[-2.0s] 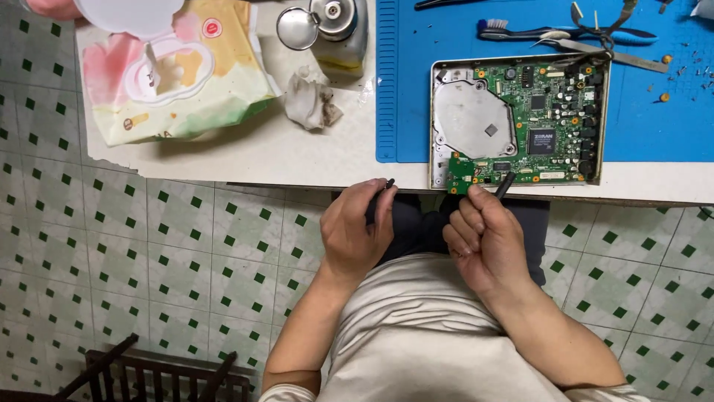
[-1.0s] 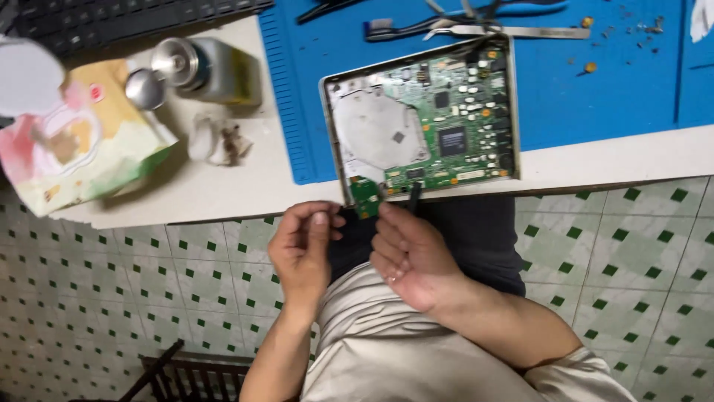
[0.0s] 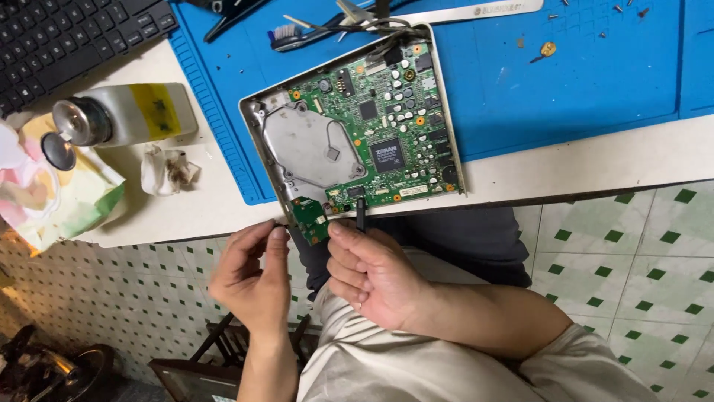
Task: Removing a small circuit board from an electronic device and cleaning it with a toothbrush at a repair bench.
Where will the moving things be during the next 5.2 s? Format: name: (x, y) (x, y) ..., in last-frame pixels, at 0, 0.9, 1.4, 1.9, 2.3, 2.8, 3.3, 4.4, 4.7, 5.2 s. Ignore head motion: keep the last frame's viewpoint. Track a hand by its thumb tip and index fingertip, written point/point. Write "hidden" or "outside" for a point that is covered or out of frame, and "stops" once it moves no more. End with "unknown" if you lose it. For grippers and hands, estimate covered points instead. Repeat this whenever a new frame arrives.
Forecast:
left hand: (278, 229)/(269, 224) (280, 215)/(279, 218) (287, 210)/(262, 208) (292, 210)/(258, 210) (283, 207)/(262, 205) (290, 217)/(262, 211) (282, 207)/(264, 197) (279, 214)/(276, 200) (279, 210)/(274, 201) (278, 211)/(260, 196)
right hand: (332, 229)/(353, 250) (325, 231)/(348, 251) (325, 232)/(343, 252) (329, 232)/(341, 247) (328, 232)/(340, 245) (330, 234)/(338, 247) (330, 230)/(354, 262) (329, 229)/(354, 262) (328, 230)/(351, 259) (330, 231)/(349, 255)

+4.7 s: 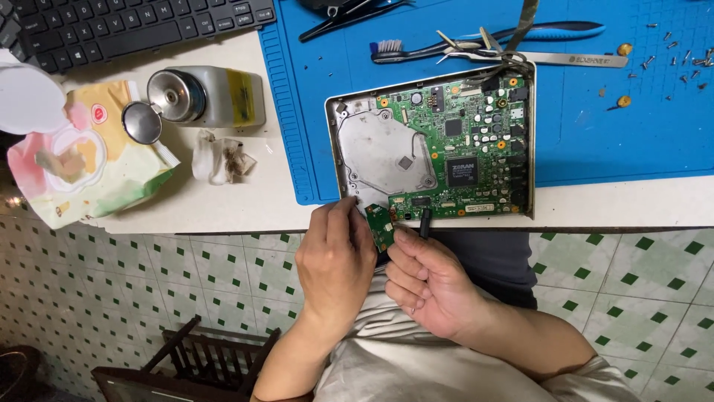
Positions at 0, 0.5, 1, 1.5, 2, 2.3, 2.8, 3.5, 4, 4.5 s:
left hand: (353, 210)/(351, 200) (351, 211)/(339, 194) (349, 213)/(337, 187) (342, 220)/(344, 195) (347, 223)/(357, 212) (345, 222)/(351, 207) (326, 238)/(338, 224) (347, 245)/(350, 221) (355, 219)/(345, 207) (359, 209)/(357, 215)

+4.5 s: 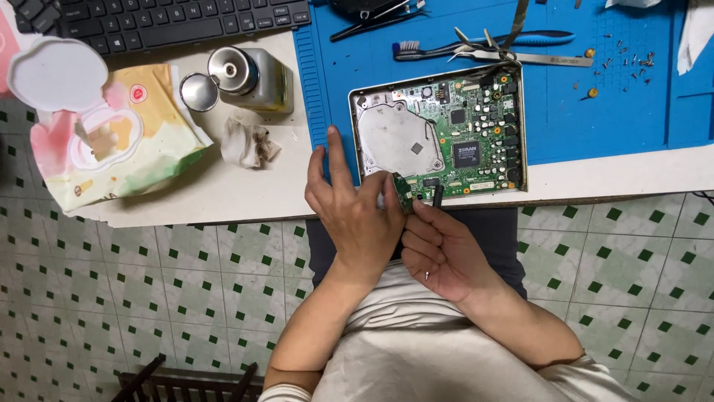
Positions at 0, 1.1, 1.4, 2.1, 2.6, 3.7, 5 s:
small green circuit board: (403, 192) (403, 194) (394, 188) (385, 202) stops
black tweezers: (437, 198) (439, 197) (436, 202) (443, 191) (433, 184) (431, 182) (415, 188)
left hand: (385, 176)/(382, 182) (377, 212)/(379, 196) (390, 201)/(384, 203) (385, 213)/(377, 222) stops
right hand: (420, 204)/(438, 228) (416, 204)/(437, 228) (423, 212)/(415, 223) (432, 192)/(432, 181) (428, 183)/(423, 174) (427, 181)/(421, 171) (407, 191)/(401, 181)

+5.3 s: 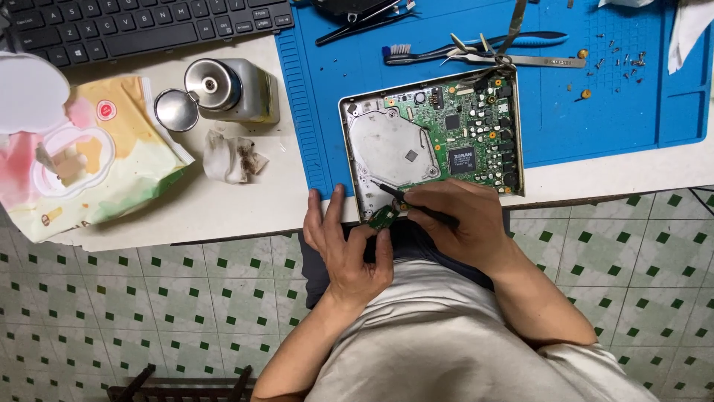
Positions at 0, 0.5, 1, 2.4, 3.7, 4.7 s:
black tweezers: (417, 204) (417, 190) hidden (496, 108) (365, 36) (512, 222)
right hand: (412, 208)/(403, 198) (410, 184)/(401, 185) (390, 179)/(388, 188) (470, 119)/(464, 127) (360, 49)/(359, 49) (494, 217)/(482, 204)

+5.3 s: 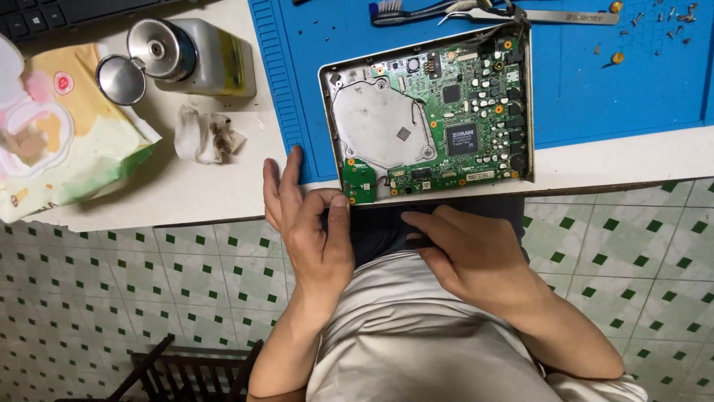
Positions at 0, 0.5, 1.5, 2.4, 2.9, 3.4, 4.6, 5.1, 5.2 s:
black tweezers: (416, 236) (415, 235) (393, 212) (385, 216) (383, 217) (379, 217) (423, 204) stops
left hand: (338, 200)/(347, 210) (339, 200)/(347, 207) (340, 205)/(347, 213) (352, 199)/(356, 209) (353, 194)/(354, 210) (353, 190)/(355, 205) (389, 179)/(389, 179) (381, 171)/(378, 183) (380, 170)/(377, 183)
right hand: (425, 246)/(407, 215) (412, 234)/(393, 214) (387, 207)/(377, 186) (396, 215)/(375, 191) (400, 209)/(371, 194) (391, 217)/(375, 200) (428, 200)/(412, 173) (440, 205)/(409, 173) (438, 206)/(408, 170)

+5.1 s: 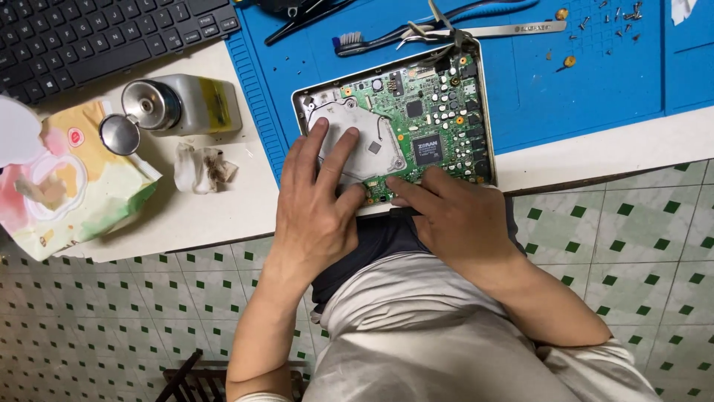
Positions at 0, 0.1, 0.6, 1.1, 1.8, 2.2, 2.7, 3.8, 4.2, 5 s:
small green circuit board: hidden hidden hidden hidden (351, 153) (345, 91) (346, 59) (349, 69) (347, 71) (343, 62)
black tweezers: (404, 211) (404, 211) (404, 211) (389, 218) (475, 143) (426, 9) (431, 5) (425, 9) (420, 11) (427, 8)
left hand: (357, 185)/(357, 196) (356, 185)/(356, 196) (358, 192)/(357, 200) (360, 210)/(358, 208) (348, 166)/(335, 153) (309, 100)/(321, 106) (339, 78)/(337, 20) (351, 112)/(342, 20) (349, 112)/(344, 23) (346, 107)/(337, 19)
right hand: (422, 209)/(390, 182) (421, 210)/(389, 180) (422, 209)/(387, 181) (351, 220)/(342, 205) (423, 134)/(396, 132) (362, 56)/(369, 76) (363, 28)/(371, 66) (372, 41)/(372, 66) (366, 40)/(368, 67) (364, 33)/(367, 69)

